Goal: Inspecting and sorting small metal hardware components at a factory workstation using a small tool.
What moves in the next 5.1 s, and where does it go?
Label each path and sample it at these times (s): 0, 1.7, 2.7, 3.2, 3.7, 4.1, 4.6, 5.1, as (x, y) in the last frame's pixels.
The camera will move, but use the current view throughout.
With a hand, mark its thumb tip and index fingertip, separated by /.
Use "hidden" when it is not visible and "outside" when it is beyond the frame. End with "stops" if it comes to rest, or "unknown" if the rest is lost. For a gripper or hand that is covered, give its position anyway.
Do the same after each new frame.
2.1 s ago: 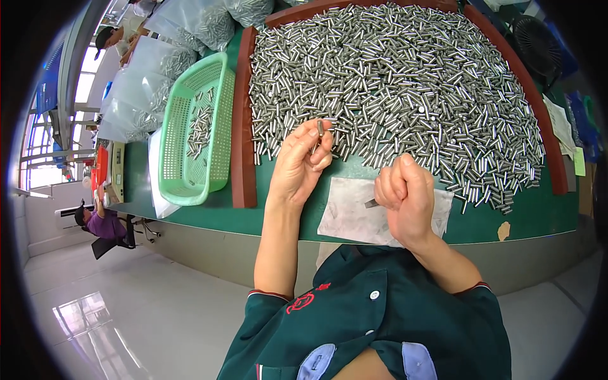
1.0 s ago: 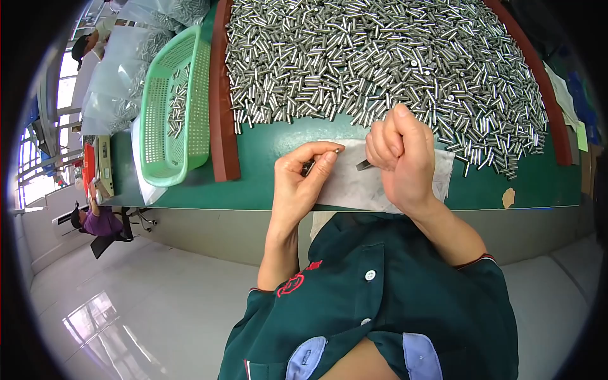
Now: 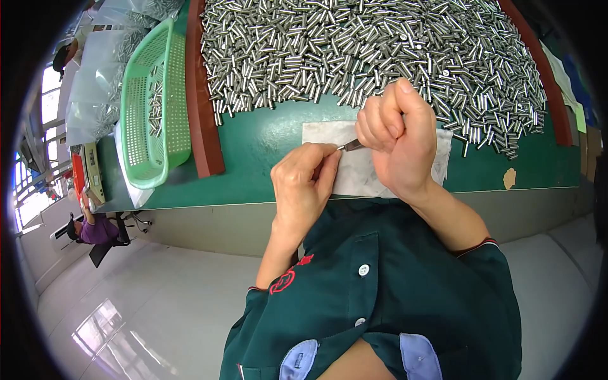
left hand: (332, 155)/(327, 156) (295, 103)/(290, 97) (249, 88)/(265, 96) (285, 66)/(281, 66) (283, 66)/(280, 60) (250, 66)/(260, 61) (248, 64)/(270, 58) (110, 117)/(117, 112)
right hand: (402, 82)/(400, 131) (381, 86)/(381, 135) (383, 85)/(383, 133) unknown

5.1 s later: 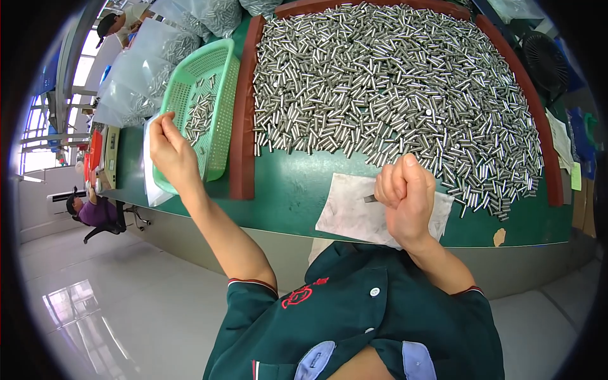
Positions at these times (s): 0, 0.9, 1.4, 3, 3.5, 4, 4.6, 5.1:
left hand: (161, 119)/(167, 116) (176, 123)/(186, 127) (285, 127)/(279, 124) (308, 118)/(307, 123) (307, 120)/(305, 118) (308, 122)/(318, 112) (336, 118)/(322, 118) (314, 113)/(319, 107)

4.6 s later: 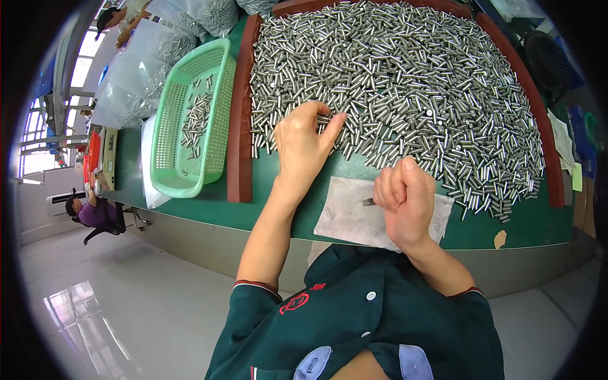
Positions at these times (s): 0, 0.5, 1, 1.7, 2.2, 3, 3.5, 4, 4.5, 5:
left hand: (335, 117)/(322, 118) (312, 113)/(318, 106) (312, 114)/(325, 106) (328, 162)/(322, 158) (332, 150)/(331, 143) (296, 127)/(308, 132) (279, 121)/(296, 134) (259, 119)/(265, 154) (128, 237)/(120, 225) (304, 125)/(284, 134)

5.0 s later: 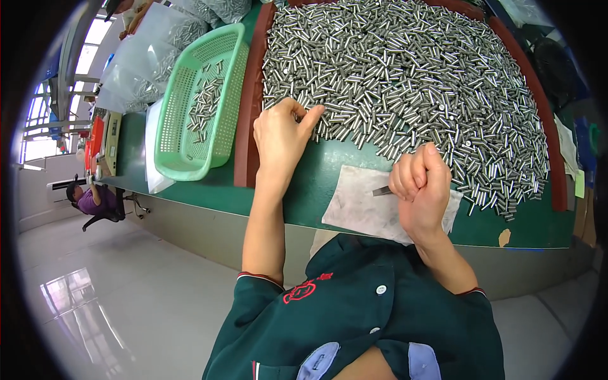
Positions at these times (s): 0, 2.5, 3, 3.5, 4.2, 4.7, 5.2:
left hand: (317, 112)/(295, 120) (307, 97)/(323, 100) (307, 97)/(331, 97) (288, 92)/(306, 105) (349, 99)/(342, 95) (337, 99)/(347, 94) (333, 95)/(350, 93)

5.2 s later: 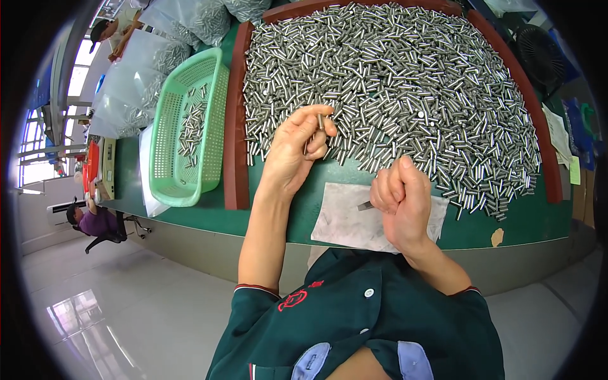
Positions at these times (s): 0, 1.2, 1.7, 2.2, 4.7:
left hand: (309, 114)/(326, 110) (312, 121)/(311, 125) (334, 122)/(330, 115) (340, 110)/(333, 111) (338, 122)/(352, 118)

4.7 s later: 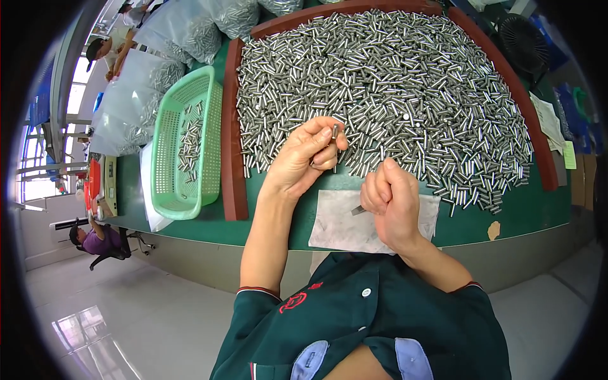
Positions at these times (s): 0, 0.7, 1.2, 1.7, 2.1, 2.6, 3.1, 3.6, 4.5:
small steel pin: (334, 132) (341, 208) (345, 208) (345, 208) (346, 209) (339, 209) hidden hidden hidden
left hand: (325, 130)/(337, 125) (342, 212)/(334, 211) (341, 211)/(333, 214) (341, 212)/(333, 215) (341, 213)/(334, 216) (333, 212)/(329, 214) (284, 197)/(301, 193) (182, 158)/(166, 151) (296, 163)/(295, 157)

